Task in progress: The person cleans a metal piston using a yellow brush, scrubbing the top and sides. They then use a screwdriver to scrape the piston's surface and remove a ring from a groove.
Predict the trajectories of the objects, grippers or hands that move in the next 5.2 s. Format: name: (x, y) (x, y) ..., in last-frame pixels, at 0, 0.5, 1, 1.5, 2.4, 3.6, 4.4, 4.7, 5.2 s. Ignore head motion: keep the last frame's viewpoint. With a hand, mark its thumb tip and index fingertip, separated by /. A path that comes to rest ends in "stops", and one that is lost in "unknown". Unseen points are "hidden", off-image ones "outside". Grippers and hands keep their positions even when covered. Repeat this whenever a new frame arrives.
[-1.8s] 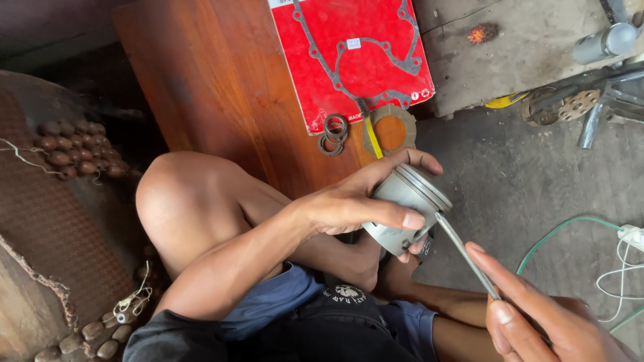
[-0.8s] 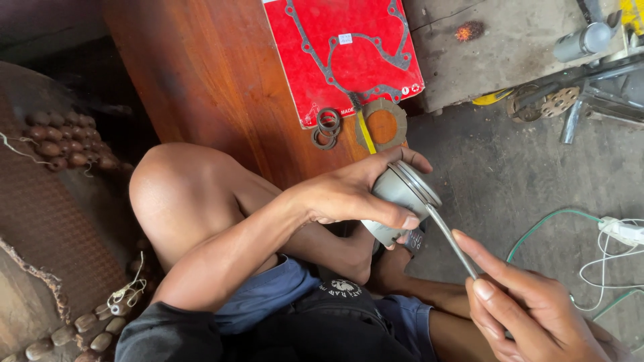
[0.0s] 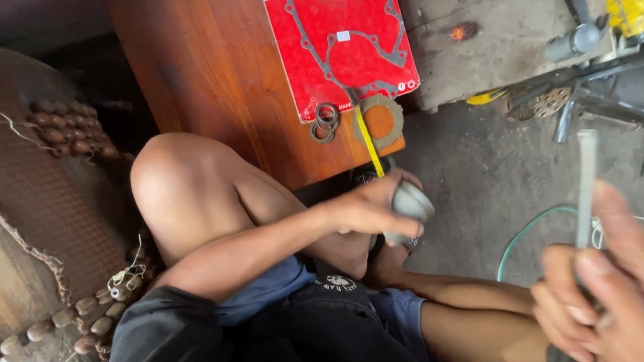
metal piston: (410, 209) (397, 187) (410, 225) (396, 184) (398, 178) (429, 204) (405, 181) stops
screwdriver with dark handle: (585, 236) (474, 259) (458, 255) (476, 264) (470, 261) (468, 226) (481, 256) (475, 256) (479, 260)
left hand: (418, 232)/(421, 193) (409, 202)/(427, 160) (413, 247)/(434, 196) (407, 206)/(421, 157) (416, 199)/(419, 153) (444, 233)/(433, 156) (432, 200)/(431, 157) (429, 206)/(428, 152) (430, 206)/(427, 161)
right hand: (590, 268)/(587, 199) (484, 269)/(448, 214) (473, 272)/(441, 213) (480, 276)/(436, 242) (472, 271)/(435, 237) (425, 237)/(443, 183) (482, 265)/(451, 268) (475, 263)/(449, 277) (475, 254)/(451, 287)

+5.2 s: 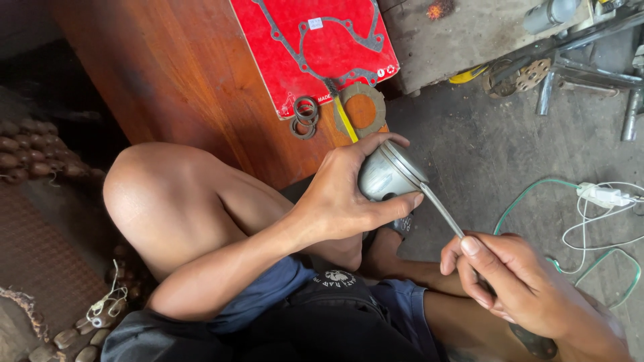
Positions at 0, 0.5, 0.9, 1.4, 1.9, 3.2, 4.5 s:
metal piston: (390, 174) (395, 182) (389, 176) (394, 181) (392, 199) (391, 193) (397, 205)
screwdriver with dark handle: (471, 248) (484, 257) (469, 249) (471, 264) (462, 259) (438, 236) (466, 235)
left hand: (417, 200)/(411, 152) (420, 208)/(416, 165) (413, 203)/(411, 146) (418, 214)/(418, 164) (407, 230)/(410, 194) (406, 219)/(401, 188) (407, 234)/(402, 200)
right hand: (467, 244)/(445, 277) (482, 243)/(460, 278) (467, 249)/(450, 281) (461, 250)/(456, 294) (451, 254)/(463, 292) (436, 233)/(430, 258) (446, 226)/(450, 252)

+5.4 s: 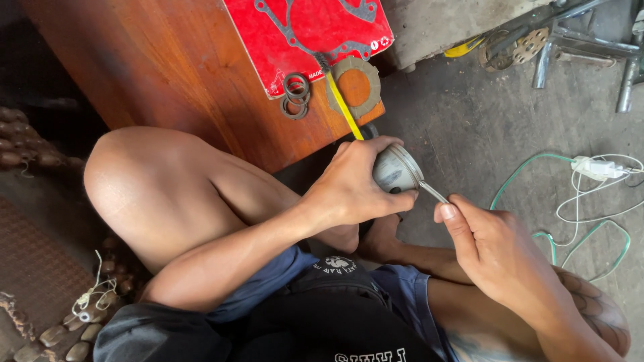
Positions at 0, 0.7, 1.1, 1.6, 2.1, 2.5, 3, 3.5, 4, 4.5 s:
metal piston: (396, 170) (395, 171) (403, 179) (402, 200) (410, 164) (414, 162) (426, 156) (427, 150) (420, 155) (419, 160)
screwdriver with dark handle: (448, 205) (456, 234) (453, 247) (441, 209) (460, 215) (456, 234) (459, 229) (446, 238) (441, 245) (467, 233)
thin metal piston ring: hidden hidden hidden hidden hidden hidden hidden hidden (434, 140) (434, 155)
left hand: (413, 196)/(405, 151) (415, 196)/(408, 144) (416, 208)/(420, 152) (410, 226)/(410, 168) (435, 184)/(424, 137) (416, 154)/(427, 114) (429, 187)/(430, 120) (438, 192)/(423, 119) (439, 196)/(406, 127) (427, 193)/(419, 122)
right hand: (448, 211)/(443, 226) (437, 208)/(438, 244) (435, 213)/(440, 251) (439, 214)/(453, 241) (468, 209)/(450, 238) (451, 219)/(435, 244) (453, 226)/(438, 252) (439, 224)/(423, 248) (434, 223)/(417, 247) (466, 218)/(448, 241)

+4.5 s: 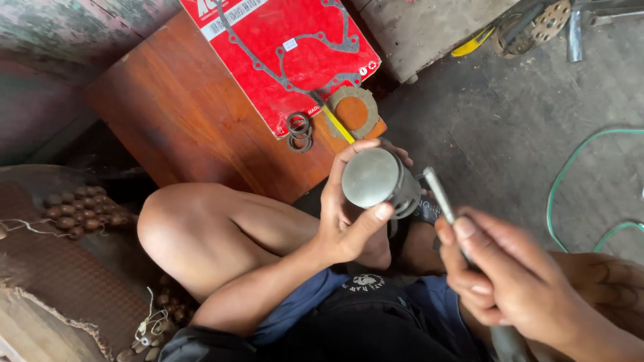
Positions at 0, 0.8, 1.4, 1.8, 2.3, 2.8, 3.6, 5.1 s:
metal piston: (379, 181) (370, 180) (377, 182) (374, 183) (375, 183) (394, 205) (386, 228) (388, 200)
screwdriver with dark handle: (463, 241) (444, 258) (437, 252) (435, 245) (475, 241) (515, 229) (484, 223) (471, 217)
thin metal piston ring: (392, 175) (380, 165) (387, 166) (383, 164) (389, 174) (410, 206) (399, 211) (403, 183)
left hand: (387, 211)/(377, 146) (392, 212)/(356, 155) (402, 210)/(359, 161) (407, 223)/(366, 169) (392, 215)/(366, 152) (395, 233)/(398, 169) (375, 197)/(408, 190) (376, 188)/(423, 159)
right hand: (458, 226)/(446, 251) (436, 245)/(425, 271) (425, 233)/(422, 263) (432, 219)/(423, 248) (464, 219)/(447, 247) (429, 235)/(434, 195) (416, 222)/(427, 217) (468, 229)/(464, 231)

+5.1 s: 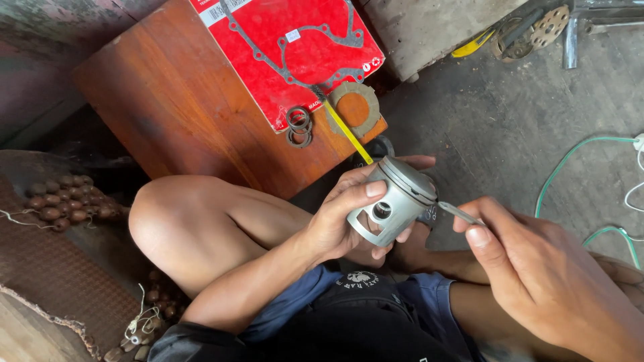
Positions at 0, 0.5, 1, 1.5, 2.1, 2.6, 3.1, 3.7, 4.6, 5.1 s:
metal piston: (392, 201) (380, 189) (379, 185) (389, 193) (391, 204) (395, 212) (397, 216) (397, 226) (387, 240) (398, 231)
screwdriver with dark handle: (473, 219) (448, 204) (447, 200) (442, 197) (443, 208) (443, 221) (440, 234) (450, 248) (486, 212) (485, 209)
thin metal piston ring: (409, 184) (390, 173) (391, 168) (404, 175) (411, 190) (418, 205) (418, 210) (421, 221) (412, 237) (421, 227)
left hand: (383, 188)/(428, 160) (382, 190)/(400, 136) (391, 188)/(395, 135) (405, 193)/(411, 148) (412, 210)/(424, 171) (414, 226)/(426, 179) (412, 243)/(427, 180) (410, 261)/(432, 186) (382, 279)/(413, 202) (386, 263)/(408, 181)
right hand: (471, 232)/(465, 233) (453, 221)/(468, 235) (453, 218)/(469, 223) (446, 207)/(480, 245) (454, 218)/(484, 245) (450, 228)/(484, 247) (445, 238)/(496, 260) (439, 249)/(485, 258) (407, 264)/(450, 260) (413, 255)/(452, 251)

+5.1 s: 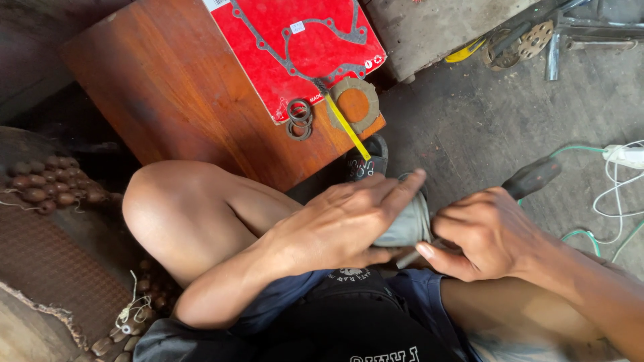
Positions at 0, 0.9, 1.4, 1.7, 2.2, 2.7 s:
metal piston: (404, 223) (389, 171) (271, 92) (276, 93) (311, 113) (326, 140)
screwdriver with dark handle: (488, 204) (460, 192) (368, 108) (392, 104) (396, 105) (402, 107)
thin metal piston ring: (426, 220) (452, 184) (354, 107) (353, 104) hidden hidden
left hand: (391, 255)/(417, 174) (387, 201)/(402, 137) (290, 85)/(283, 53) (291, 89)/(286, 52) (332, 121)/(327, 70) (332, 147)/(354, 109)
right hand: (418, 247)/(455, 244) (478, 181)/(476, 220) (368, 96)/(378, 127) (346, 61)/(359, 95) (362, 113)/(385, 118) (407, 107)/(418, 131)

